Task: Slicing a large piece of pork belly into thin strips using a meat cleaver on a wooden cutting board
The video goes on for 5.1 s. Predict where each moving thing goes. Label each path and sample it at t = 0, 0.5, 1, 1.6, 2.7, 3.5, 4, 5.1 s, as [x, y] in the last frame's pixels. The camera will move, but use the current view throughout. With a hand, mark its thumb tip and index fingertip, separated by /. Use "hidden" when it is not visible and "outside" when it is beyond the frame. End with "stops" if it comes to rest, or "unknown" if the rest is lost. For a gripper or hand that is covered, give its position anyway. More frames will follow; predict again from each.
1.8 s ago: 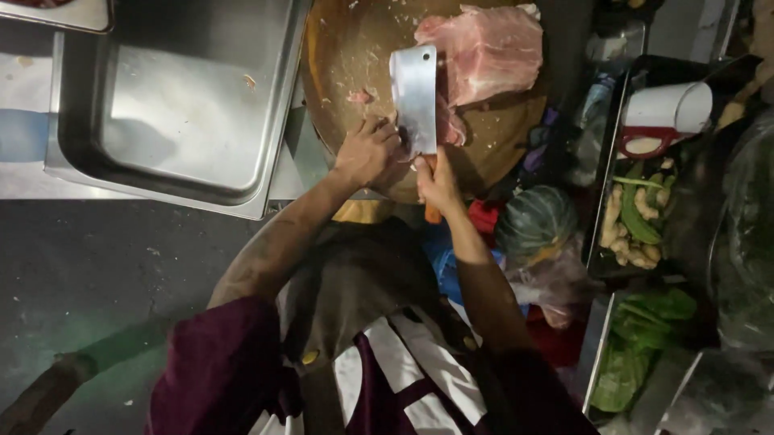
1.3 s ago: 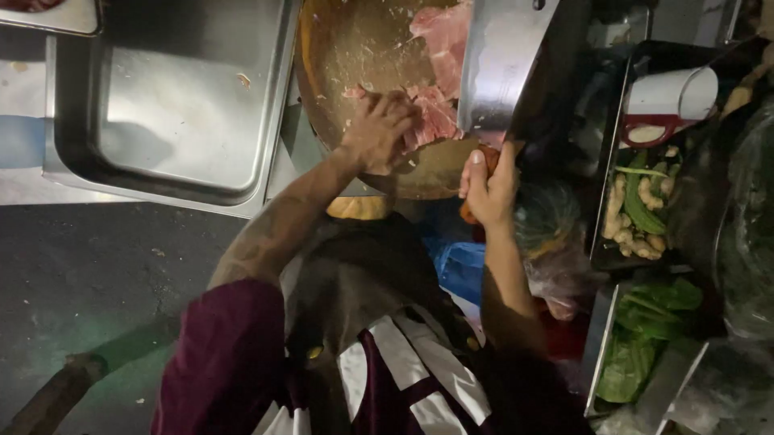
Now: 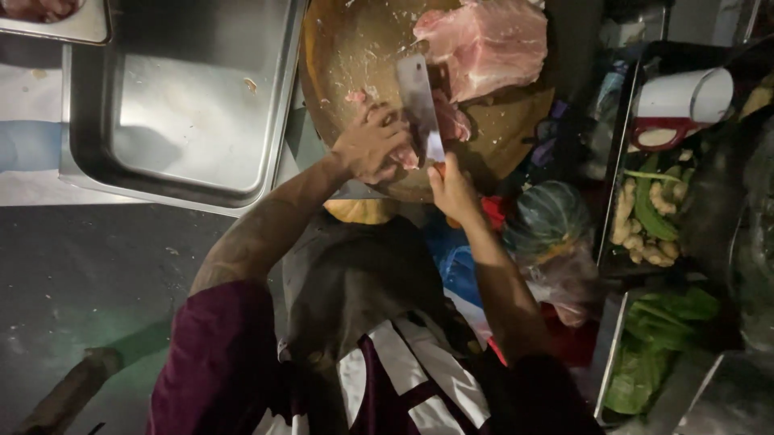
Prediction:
meat cleaver with wooden handle: [421, 109] [434, 148] [429, 146] [495, 76] [438, 64] [391, 104] [401, 94] [485, 77]
small slab of pork: [449, 120] [425, 125] stops
chopped pork strip: [404, 153] [380, 134] [387, 128] [379, 134] [386, 128] [377, 144] [379, 132] [382, 125]
left hand: [402, 172]/[407, 141] [379, 149]/[371, 107] [392, 139]/[390, 109] [375, 140]/[371, 135] [377, 139]/[378, 130] [373, 150]/[371, 144] [376, 141]/[368, 127] [384, 122]/[374, 94]
right hand: [433, 171]/[445, 158] [445, 204]/[458, 193] [442, 201]/[454, 190] [449, 167]/[452, 157] [436, 149]/[445, 138] [407, 164]/[415, 156] [414, 167]/[420, 158] [441, 163]/[447, 162]

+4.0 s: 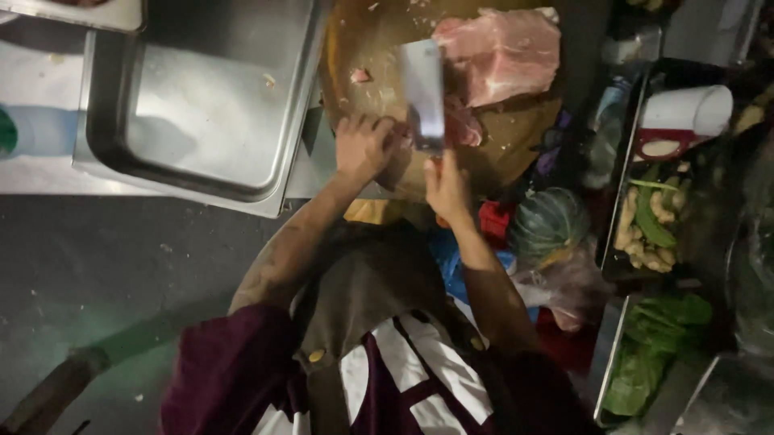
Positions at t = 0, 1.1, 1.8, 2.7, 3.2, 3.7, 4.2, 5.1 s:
meat cleaver with wooden handle: [423, 97] [508, 85] [425, 173] [468, 148] [626, 80] [451, 119] [447, 96] [414, 100]
thin pork strip: hidden hidden hidden hidden hidden hidden [438, 151] [409, 138]
left hand: [396, 141]/[389, 127] [406, 123]/[399, 95] [414, 159]/[413, 127] outside [334, 32]/[288, 4] [436, 151]/[441, 132] [438, 158]/[438, 135] [401, 151]/[394, 145]
right hand: [432, 168]/[438, 161] [460, 165]/[466, 165] [412, 221]/[424, 213] [451, 217]/[455, 215] [542, 166]/[560, 170] [454, 183]/[467, 174] [452, 158]/[464, 146] [424, 165]/[435, 163]

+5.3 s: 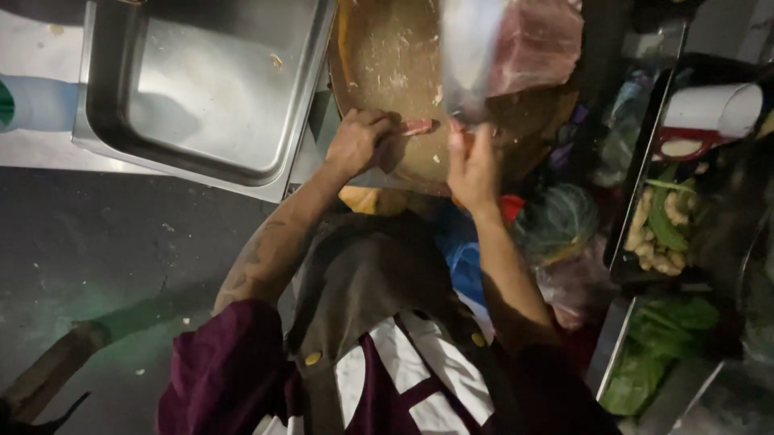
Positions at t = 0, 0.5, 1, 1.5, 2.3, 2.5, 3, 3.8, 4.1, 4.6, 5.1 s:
meat cleaver with wooden handle: [469, 54] [470, 64] [499, 60] [505, 117] [522, 145] [540, 150] [508, 142] [576, 83] [424, 93] [473, 81] [420, 90]
small slab of pork: [474, 116] [474, 116] [474, 116] [474, 116] [474, 116] [495, 114] [458, 129] [426, 118] [418, 126] [415, 114] [425, 118]
thin pork strip: [414, 126] [406, 128] [424, 121] [424, 108] hidden hidden hidden hidden hidden hidden hidden
left hand: [396, 140]/[396, 129] [392, 137]/[393, 136] [415, 134]/[420, 98] [421, 119]/[433, 111] outside [458, 116]/[465, 85] [432, 133]/[437, 111] [410, 120]/[394, 108] [407, 117]/[390, 101] [396, 114]/[390, 100] [400, 119]/[383, 112]
right hand: [452, 136]/[464, 130] [439, 146]/[451, 139] [481, 142]/[487, 147] [477, 183]/[482, 179] [489, 204]/[496, 201] [506, 209]/[506, 208] [484, 205]/[483, 215] [445, 170]/[452, 162] [434, 161]/[443, 153] [463, 165]/[467, 168] [427, 160]/[436, 153]

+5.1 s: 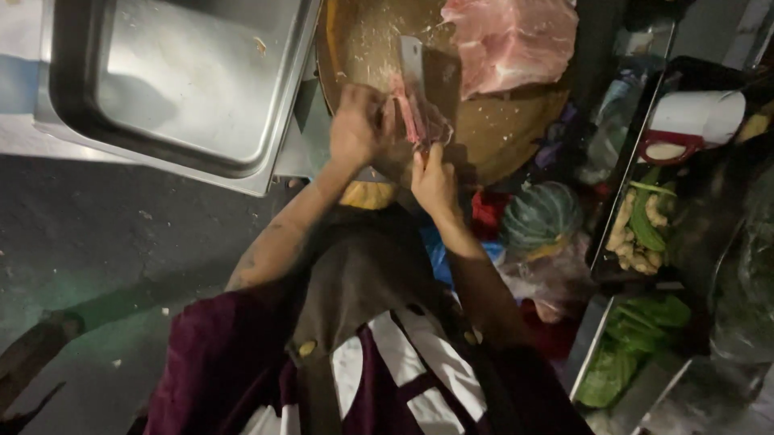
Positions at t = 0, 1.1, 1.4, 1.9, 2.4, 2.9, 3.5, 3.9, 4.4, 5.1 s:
meat cleaver with wooden handle: [415, 87] [425, 91] [453, 84] [501, 91] [505, 93] [501, 82] [400, 161] [455, 133] [413, 111] [400, 90]
small slab of pork: [421, 117] [417, 108] [413, 104] [414, 111] [466, 114] [428, 120] [419, 101] [470, 112] stops
bunch of cut pork pieces: hidden hidden hidden hidden hidden hidden hidden [406, 98] [395, 117] [392, 113]
left hand: [394, 116]/[377, 108] [426, 133]/[420, 114] [416, 137]/[410, 117] [408, 106]/[399, 88] [462, 67]/[480, 78] [422, 89]/[431, 83] [374, 76]/[396, 42] [407, 106]/[406, 72] [398, 129]/[396, 125] [398, 140]/[397, 121]
right hand: [419, 159]/[429, 152] [430, 157]/[440, 156] [453, 154]/[454, 153] [479, 166]/[480, 170] [489, 172]/[481, 167] [476, 159]/[469, 157] [423, 218]/[433, 214] [453, 195]/[464, 192] [422, 176]/[433, 173] [411, 158]/[423, 148]

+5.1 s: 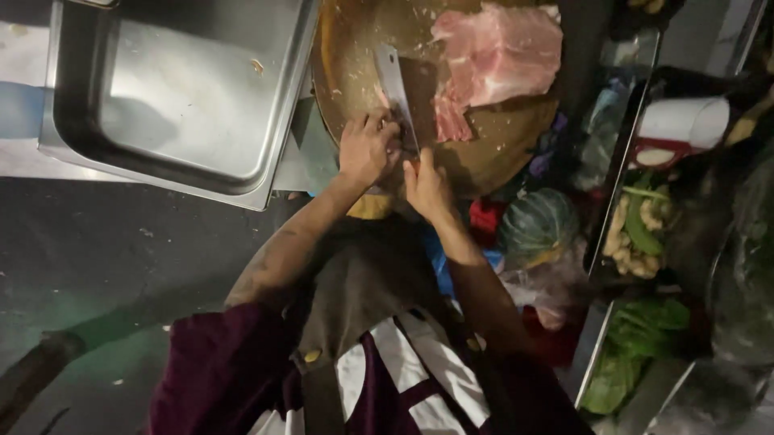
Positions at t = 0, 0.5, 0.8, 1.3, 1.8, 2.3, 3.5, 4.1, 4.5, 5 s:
meat cleaver with wooden handle: [397, 99] [400, 92] [407, 106] [486, 69] [408, 99] [489, 70] [400, 97] [496, 108] [418, 151] [435, 117]
bunch of cut pork pieces: [389, 121] [390, 115] [389, 121] [413, 105] [393, 125] [410, 114] [407, 124] [436, 94] [401, 32] [399, 118]
left hand: [396, 147]/[395, 129] [394, 143]/[394, 130] [389, 134]/[386, 125] [391, 128]/[388, 120] [394, 137]/[384, 125] [392, 142]/[384, 123] [399, 134]/[399, 123] [431, 111]/[438, 89] [400, 35]/[399, 25] [389, 128]/[393, 106]
right hand: [409, 164]/[420, 155] [407, 161]/[420, 150] [416, 165]/[429, 152] [454, 151]/[461, 150] [420, 161]/[431, 153] [444, 156]/[464, 146] [411, 159]/[424, 148] [471, 177]/[475, 186] [428, 209]/[434, 211] [437, 178]/[446, 170]

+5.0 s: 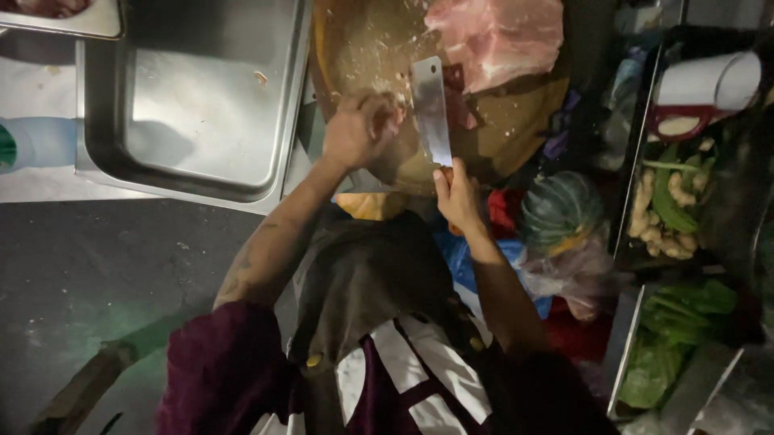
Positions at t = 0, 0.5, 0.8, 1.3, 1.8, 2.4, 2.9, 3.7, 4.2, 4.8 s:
meat cleaver with wooden handle: [432, 111] [394, 78] [453, 45] [456, 49] [405, 94] [456, 152] [408, 150] [447, 127] [543, 151] [482, 147]
small slab of pork: [461, 106] [461, 106] [461, 106] [461, 106] [461, 106] [461, 106] [461, 106] [457, 99] [456, 96] [403, 106]
bunch of cut pork pieces: [393, 115] [391, 117] [399, 104] [396, 108] [393, 120] [409, 123] [402, 135] hidden hidden hidden
left hand: [384, 126]/[386, 104] [381, 131]/[372, 126] [370, 128]/[374, 132] [368, 134]/[361, 129] [376, 113]/[372, 99] [417, 134]/[419, 84] [416, 142]/[423, 111] unknown
right hand: [438, 171]/[448, 163] [406, 148]/[416, 140] [437, 130]/[445, 115] [435, 135]/[441, 124] [424, 163]/[431, 157] [450, 213]/[450, 211] [385, 198]/[405, 190] [437, 202]/[433, 204] [505, 216]/[498, 224] [476, 213]/[477, 223]

